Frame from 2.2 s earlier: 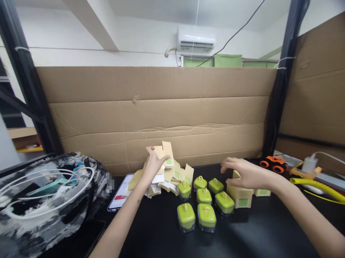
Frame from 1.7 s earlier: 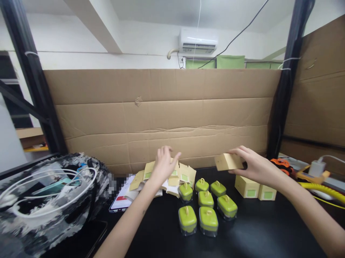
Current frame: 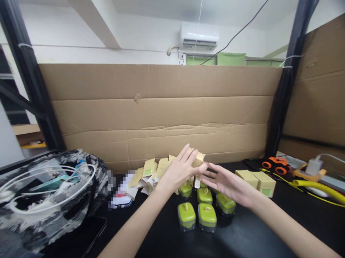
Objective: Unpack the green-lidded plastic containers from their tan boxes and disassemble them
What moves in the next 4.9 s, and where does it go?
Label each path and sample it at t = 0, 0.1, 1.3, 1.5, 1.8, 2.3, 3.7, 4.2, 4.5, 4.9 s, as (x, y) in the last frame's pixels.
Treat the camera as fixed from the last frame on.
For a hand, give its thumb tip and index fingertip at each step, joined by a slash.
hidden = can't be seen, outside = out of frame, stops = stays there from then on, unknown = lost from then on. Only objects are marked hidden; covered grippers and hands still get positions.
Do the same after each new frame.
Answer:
tan cardboard box: (197, 159) (196, 160) (190, 161) (192, 161) (193, 161) (162, 159) (158, 164) stops
tan cardboard box: (247, 178) (247, 178) (247, 178) (247, 178) (247, 178) (245, 182) (196, 168) (192, 156) (185, 153) (182, 155)
green-lidded plastic container: hidden hidden hidden hidden hidden hidden hidden hidden (217, 162) (231, 183)
left hand: (196, 169)/(205, 165) (196, 169)/(204, 168) (198, 164)/(195, 160) (200, 164)/(201, 164) (196, 156)/(197, 159) (165, 161)/(157, 160) (188, 171)/(199, 163) (199, 173)/(209, 172) (178, 159)/(187, 152) (187, 156)/(179, 151)
right hand: (208, 165)/(201, 163) (207, 168)/(201, 164) (210, 181)/(203, 166) (206, 182)/(195, 174) (208, 184)/(205, 186) (249, 182)/(240, 170) (212, 179)/(202, 175) (208, 172)/(200, 168) (217, 161)/(215, 158) (224, 175)/(232, 176)

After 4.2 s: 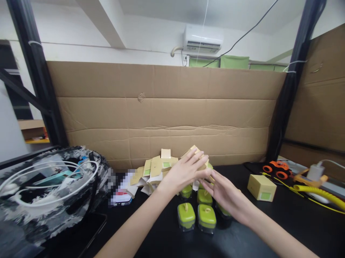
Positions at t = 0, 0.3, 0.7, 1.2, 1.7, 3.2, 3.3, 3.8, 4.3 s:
tan cardboard box: (195, 156) (187, 153) (185, 155) (196, 162) (166, 152) (163, 158) stops
tan cardboard box: (261, 187) (261, 187) (261, 187) (261, 187) (261, 187) (203, 173) (206, 173) (200, 156) (185, 153)
green-lidded plastic container: hidden (218, 164) (231, 185) stops
green-lidded plastic container: hidden hidden hidden hidden hidden hidden hidden (217, 174) (261, 201)
left hand: (200, 173)/(210, 173) (179, 159)/(189, 152) (189, 157)/(181, 151) (200, 164)/(202, 164) (169, 153)/(158, 148) (200, 181)/(202, 166) (199, 177)/(207, 170) (200, 170)/(210, 169) (190, 152)/(179, 146)
right hand: (209, 172)/(202, 169) (218, 163)/(216, 159) (224, 177)/(233, 178) (213, 180)/(204, 175) (239, 168)/(243, 164) (215, 185)/(207, 179) (212, 177)/(208, 171) (213, 172)/(215, 164) (256, 199)/(254, 191)

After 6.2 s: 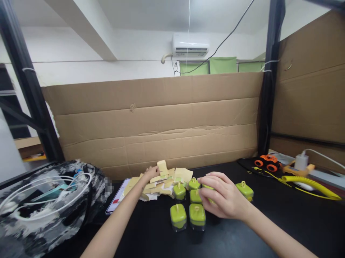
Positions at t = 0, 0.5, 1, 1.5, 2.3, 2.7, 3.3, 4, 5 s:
tan cardboard box: (162, 170) (160, 169) (158, 159) (148, 166) (111, 187) stops
green lid with loop: (178, 213) (178, 213) (178, 213) (178, 213) (173, 220) (172, 224) (173, 225) (165, 219) (154, 240)
clear plastic container base: (179, 226) (179, 226) (179, 226) (179, 226) (171, 233) (172, 236) (172, 239) (141, 210) (137, 211)
green lid with loop: (179, 189) (179, 189) (179, 189) (179, 189) (179, 189) (179, 189) (179, 189) hidden (162, 212)
clear plastic container base: (180, 197) (180, 197) (180, 197) (180, 197) hidden hidden hidden hidden (162, 228)
left hand: (161, 172)/(159, 169) (163, 169)/(162, 167) (154, 159)/(153, 157) (148, 157)/(147, 156) (179, 245)/(173, 210) (179, 251)/(173, 220) (179, 251)/(176, 217) (142, 224)/(143, 204) (168, 238)/(171, 203)
right hand: (203, 193)/(199, 194) (206, 186)/(202, 188) (206, 187)/(202, 189) (205, 189)/(200, 191) (175, 222)/(169, 213) (172, 217)/(174, 219) (175, 219)/(173, 220) (167, 204)/(168, 205) (164, 198)/(164, 200)

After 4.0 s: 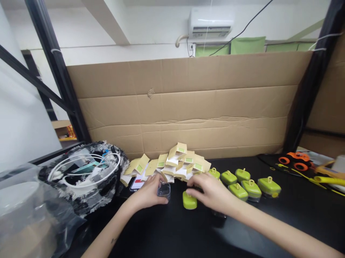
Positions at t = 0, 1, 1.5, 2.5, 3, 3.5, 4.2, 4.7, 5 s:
green lid with loop: (190, 200) (192, 216) stops
green lid with loop: hidden (191, 193) (190, 189) (175, 188) stops
clear plastic container base: hidden (191, 208) (186, 199) (162, 204) stops
green lid with loop: (219, 202) (219, 202) (219, 202) (219, 202) (212, 197) (204, 199) (186, 188) (181, 193) (177, 202)
clear plastic container base: (218, 214) (218, 214) (218, 214) (220, 214) (210, 210) (201, 212) (167, 224) (158, 230) (160, 229)
left hand: (165, 202)/(164, 185) (198, 217)/(196, 187) (190, 202)/(187, 180) (159, 219)/(163, 194) (222, 232)/(209, 179) (217, 224)/(199, 192) (168, 239)/(171, 200) (162, 242)/(163, 243) (165, 240)/(167, 242)
right hand: (189, 187)/(190, 188) (193, 181)/(191, 183) (190, 180)/(190, 182) (217, 198)/(221, 195) (215, 188)/(214, 193) (208, 192)/(204, 192) (189, 177)/(189, 180) (185, 183)/(185, 187) (179, 194)/(179, 197)

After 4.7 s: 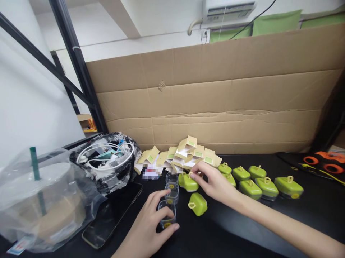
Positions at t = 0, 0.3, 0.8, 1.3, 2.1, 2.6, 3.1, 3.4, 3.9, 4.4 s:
green lid with loop: (190, 183) (186, 191) stops
clear plastic container base: (167, 214) (169, 213) (173, 210) stops
green lid with loop: (226, 180) (226, 180) (227, 179) (217, 179) (209, 182) (198, 181) (198, 185) stops
clear plastic container base: hidden (228, 191) (227, 189) (212, 185) (158, 174) (162, 177) (162, 179) (163, 176) stops
green lid with loop: (225, 169) (225, 169) (225, 169) (225, 169) (225, 169) (225, 169) (225, 169) (213, 172) (204, 180) (209, 179)
clear plastic container base: hidden hidden hidden hidden hidden hidden (225, 174) (212, 181) (198, 186) (182, 185)
left hand: (171, 224)/(171, 225) (174, 223)/(175, 225) (181, 218)/(184, 198) (221, 196)/(217, 166) (159, 182)/(162, 171) (161, 185)/(165, 173) (166, 169)/(166, 162) (189, 178)/(188, 157) (204, 195)/(198, 167) (184, 197)/(185, 175)
right hand: (193, 175)/(194, 178) (187, 184)/(187, 187) (224, 171)/(235, 176) (219, 172)/(219, 176) (212, 175)/(212, 180) (198, 174)/(198, 179) (225, 164)/(227, 167) (217, 165)/(216, 170) (207, 175)/(202, 172) (216, 170)/(212, 174)

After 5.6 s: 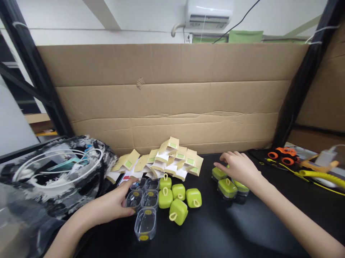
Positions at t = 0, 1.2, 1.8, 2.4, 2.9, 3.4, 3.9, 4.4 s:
green lid with loop: (219, 173) (190, 196) (191, 170) (191, 181) stops
clear plastic container base: (217, 180) (182, 206) (122, 219) (126, 224) stops
green lid with loop: (227, 188) (227, 188) (227, 188) (227, 188) (221, 186) (207, 195) (211, 173) (209, 177)
clear plastic container base: (226, 199) (226, 199) (226, 199) (226, 199) (220, 195) (206, 218) (226, 219) hidden
left hand: (135, 209)/(138, 179) (197, 222)/(186, 186) (130, 229)/(126, 200) (131, 229)/(123, 207) (183, 225)/(181, 193) (215, 232)/(203, 185) (235, 237)/(223, 211) (247, 212)/(225, 182)
right hand: (217, 163)/(223, 165) (191, 188)/(189, 190) (197, 167)/(195, 170) (205, 169)/(201, 171) (224, 178)/(223, 185) (214, 183)/(210, 188) (214, 168)/(212, 171) (239, 177)/(246, 182)

